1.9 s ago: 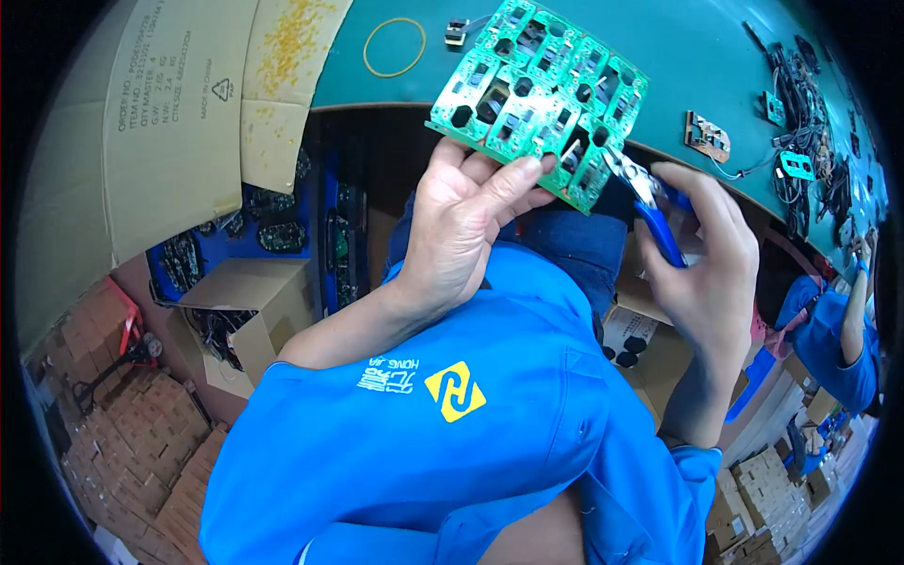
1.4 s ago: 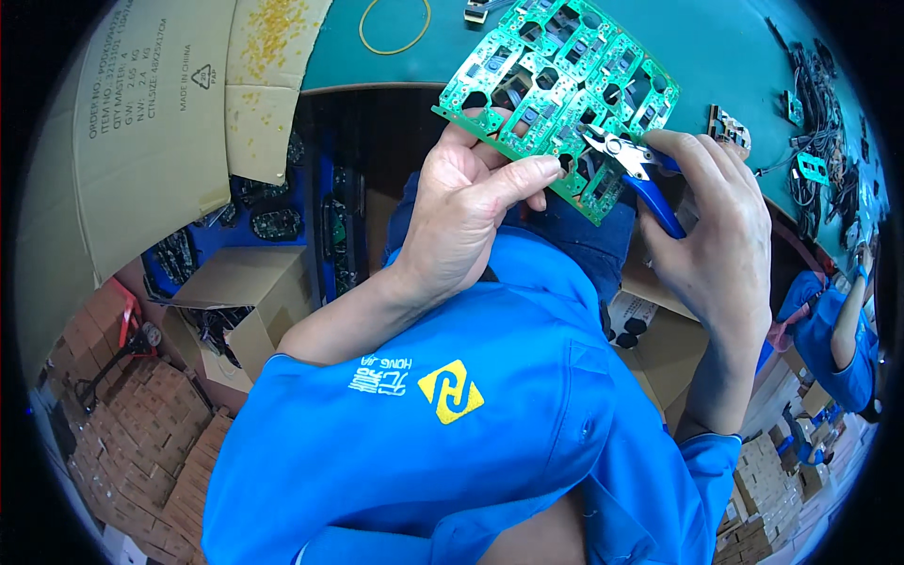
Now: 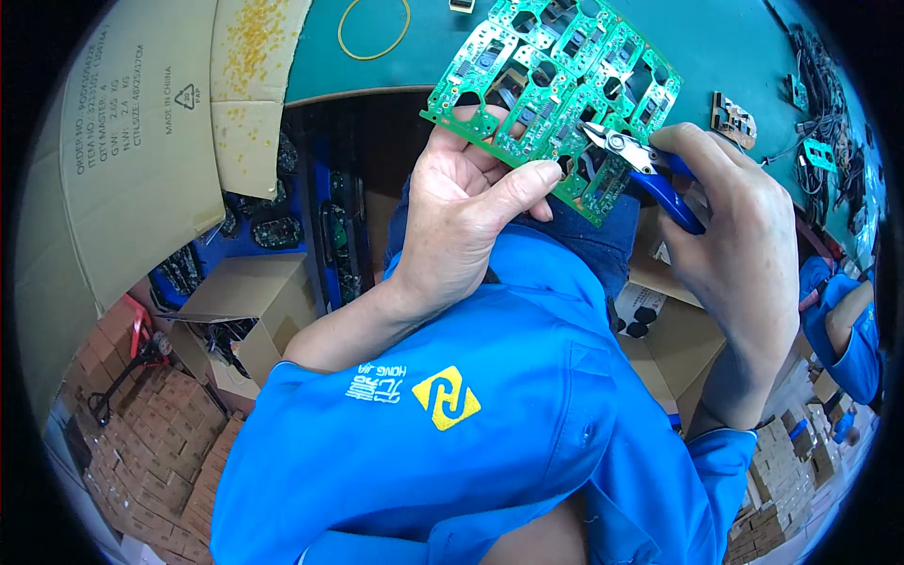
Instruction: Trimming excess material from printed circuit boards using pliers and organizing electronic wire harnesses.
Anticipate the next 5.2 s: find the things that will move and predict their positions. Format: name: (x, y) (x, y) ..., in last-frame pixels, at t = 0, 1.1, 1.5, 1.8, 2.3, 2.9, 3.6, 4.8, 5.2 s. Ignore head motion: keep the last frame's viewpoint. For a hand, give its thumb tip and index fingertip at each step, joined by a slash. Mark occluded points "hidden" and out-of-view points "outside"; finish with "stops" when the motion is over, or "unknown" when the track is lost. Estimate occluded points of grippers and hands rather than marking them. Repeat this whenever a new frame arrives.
blue-handled cutting pliers: (644, 164) (647, 168) (647, 170) (639, 193) (652, 172) (651, 174) (658, 172) stops
left hand: (541, 182)/(515, 104) (550, 182)/(523, 105) (549, 186)/(522, 111) (552, 180)/(523, 105) (551, 176)/(526, 104) (562, 186)/(530, 108) stops
right hand: (690, 212)/(668, 150) (684, 204)/(667, 142) (687, 218)/(667, 154) (674, 231)/(653, 171) (678, 218)/(671, 151) (695, 221)/(678, 151) (702, 223)/(681, 154) (698, 217)/(680, 153) (695, 224)/(682, 157)

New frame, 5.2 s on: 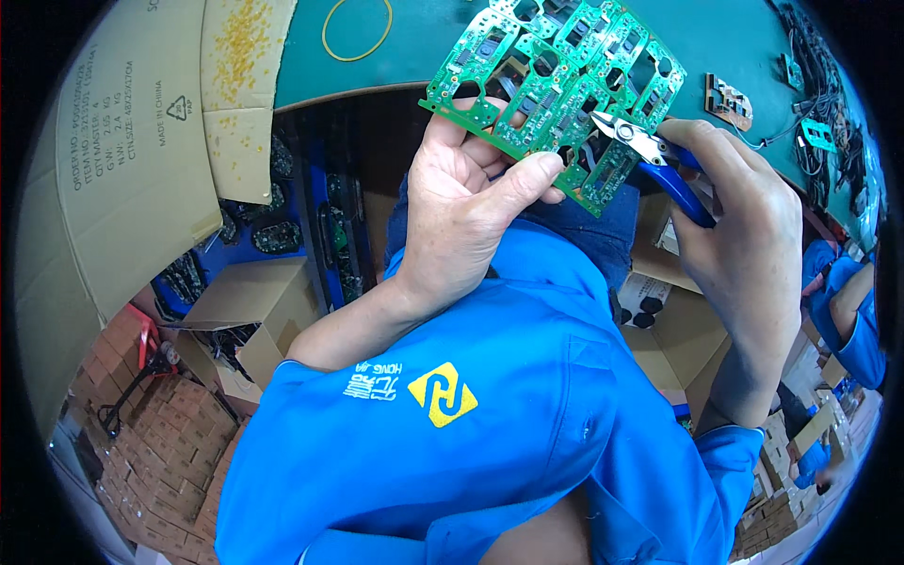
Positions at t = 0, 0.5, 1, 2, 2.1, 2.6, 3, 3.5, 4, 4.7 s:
green circuit board panel: (557, 86) (557, 87) (558, 85) (560, 86) (559, 87) (560, 84) (560, 83) (562, 80) outside outside
blue-handled cutting pliers: (653, 154) (649, 155) (642, 155) (646, 155) (647, 156) (652, 148) (646, 152) (651, 147) (704, 67) outside
left hand: (547, 174)/(515, 104) (549, 173)/(517, 102) (548, 170)/(516, 101) (552, 174)/(518, 102) (552, 174)/(516, 101) (550, 168)/(515, 100) (551, 169)/(517, 101) (550, 165)/(517, 97) (469, 103)/(417, 50) (410, 47)/(361, 9)
right hand: (691, 207)/(674, 139) (693, 196)/(670, 133) (688, 202)/(662, 139) (697, 204)/(673, 134) (697, 207)/(671, 137) (695, 191)/(675, 127) (697, 191)/(672, 131) (692, 193)/(671, 132) (690, 105)/(707, 53) (751, 127)/(757, 96)

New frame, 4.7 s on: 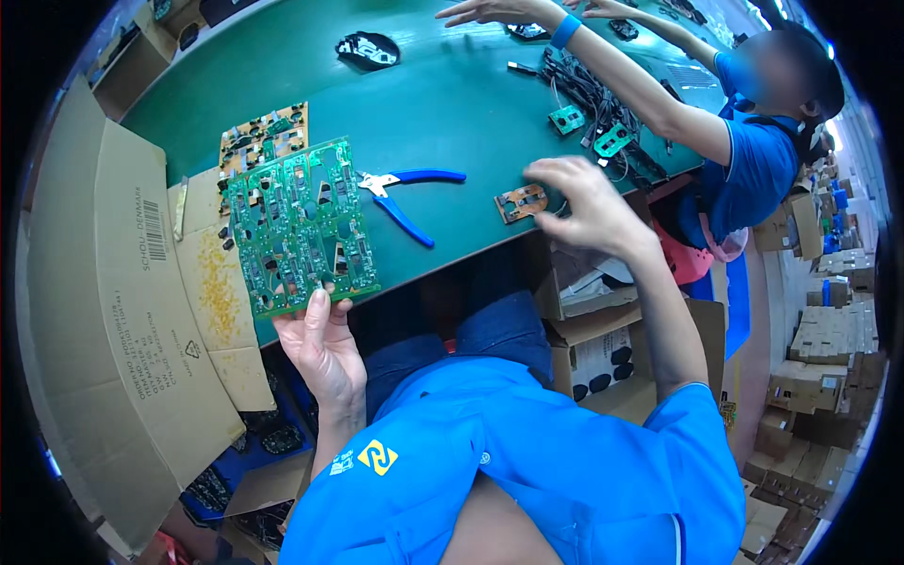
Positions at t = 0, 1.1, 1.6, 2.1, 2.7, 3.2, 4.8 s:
green circuit board panel: (302, 229) (314, 219) (315, 218) (342, 217) (332, 246) (342, 261) (363, 208)
small brown circuit board with black cable: (521, 203) (512, 185) hidden hidden outside (360, 11) outside
left hand: (316, 299)/(282, 280) (328, 284)/(295, 263) (332, 281)/(297, 261) (361, 294)/(318, 272) (360, 314)/(302, 291) (360, 335)/(295, 310) (379, 291)/(334, 259)

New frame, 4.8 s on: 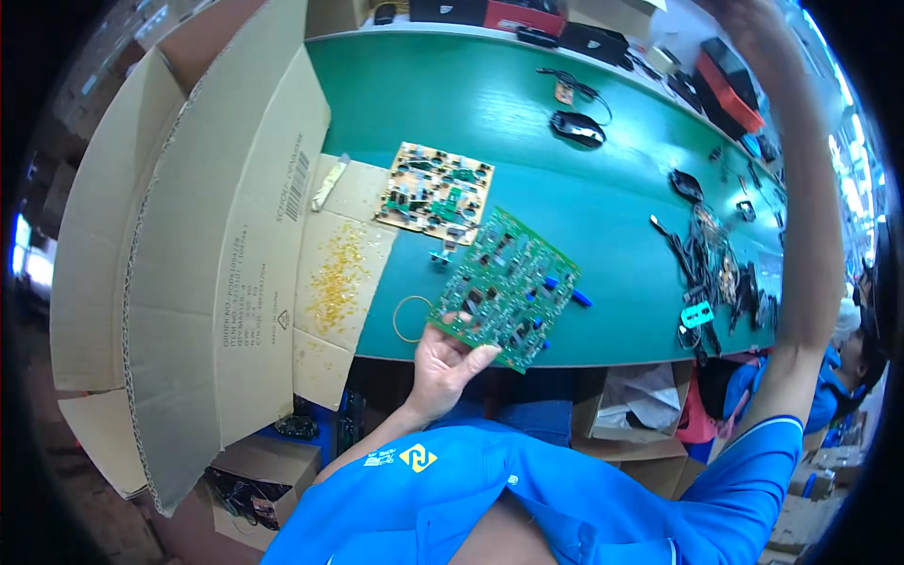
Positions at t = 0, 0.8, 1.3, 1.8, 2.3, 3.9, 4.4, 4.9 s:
green circuit board panel: (508, 290) (507, 296) (498, 293) (516, 304) (557, 376) (541, 394) stops
left hand: (491, 361)/(466, 320) (493, 379)/(461, 333) (486, 368)/(460, 324) (498, 364)/(477, 318) (542, 421)/(535, 370) (544, 442)/(533, 382) unknown
right hand: (804, 49)/(789, 37) (454, 95)/(450, 88) (472, 113)/(471, 110) (624, 306)/(607, 297) (601, 398)/(584, 385) (567, 424)/(560, 413) stops

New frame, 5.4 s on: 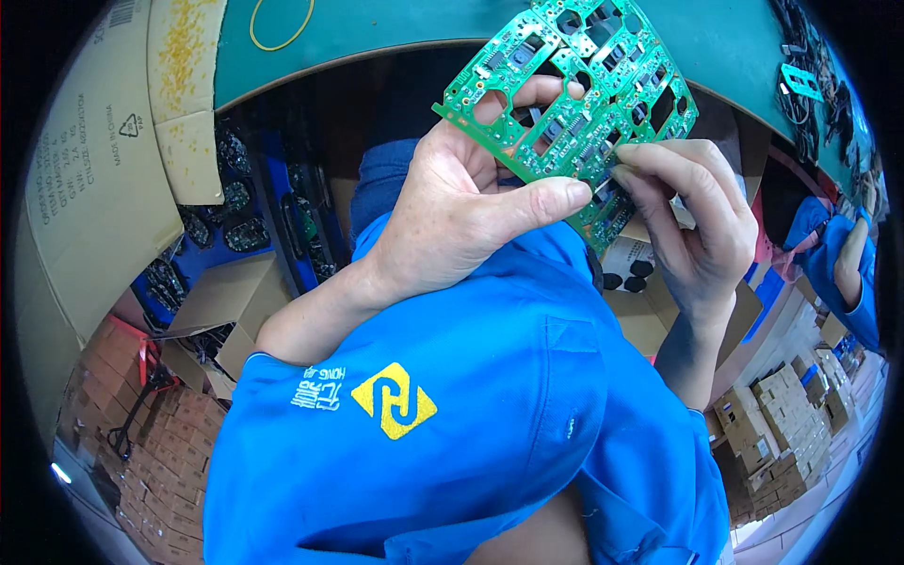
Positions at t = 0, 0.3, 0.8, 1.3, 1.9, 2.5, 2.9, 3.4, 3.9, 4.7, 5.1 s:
green circuit board panel: (576, 109) (574, 104) (580, 93) (580, 93) (566, 69) (542, 36) (541, 46) (543, 51) (544, 52) (556, 53) (556, 53)
right hand: (623, 179)/(622, 161) (622, 179)/(620, 156) (621, 163)/(622, 147) (642, 162)/(645, 143) (715, 186)/(701, 172) (642, 131)/(617, 117) (608, 152)/(613, 133) (611, 150)/(610, 142) (611, 150)/(612, 146) (618, 150)/(618, 153) (618, 151)/(619, 152)

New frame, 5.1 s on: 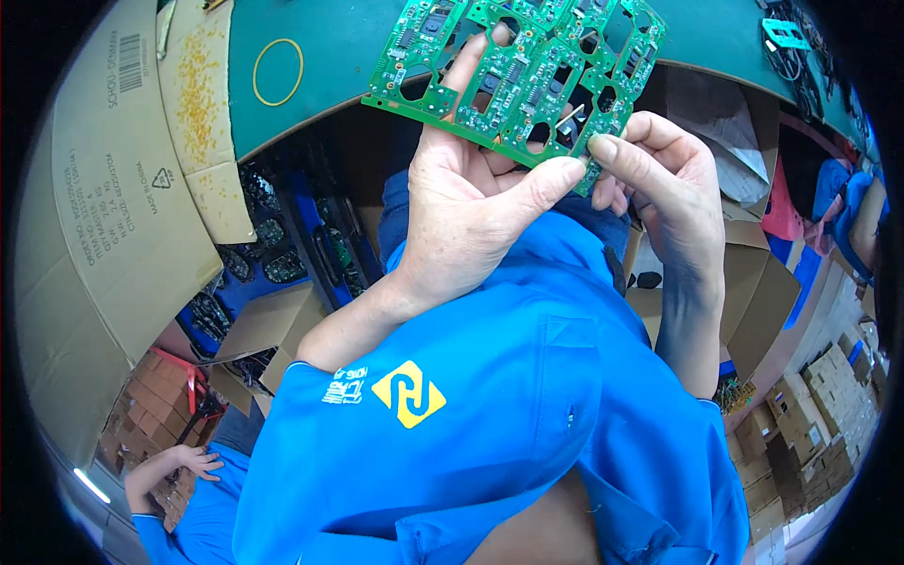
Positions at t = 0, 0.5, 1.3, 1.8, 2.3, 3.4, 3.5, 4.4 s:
green circuit board panel: (520, 66) (525, 72) (526, 70) (530, 67) (531, 67) outside outside (733, 1)
left hand: (584, 184)/(484, 37) (582, 187)/(485, 41) (581, 189)/(488, 40) (583, 188)/(490, 39) (586, 186)/(494, 35) (598, 129)/outside (601, 125)/outside outside
right hand: (600, 149)/(605, 149) (601, 153)/(605, 152) (598, 152)/(600, 150) (601, 151)/(603, 150) (606, 154)/(606, 148) (679, 173)/(676, 149) (678, 168)/(674, 145) unknown

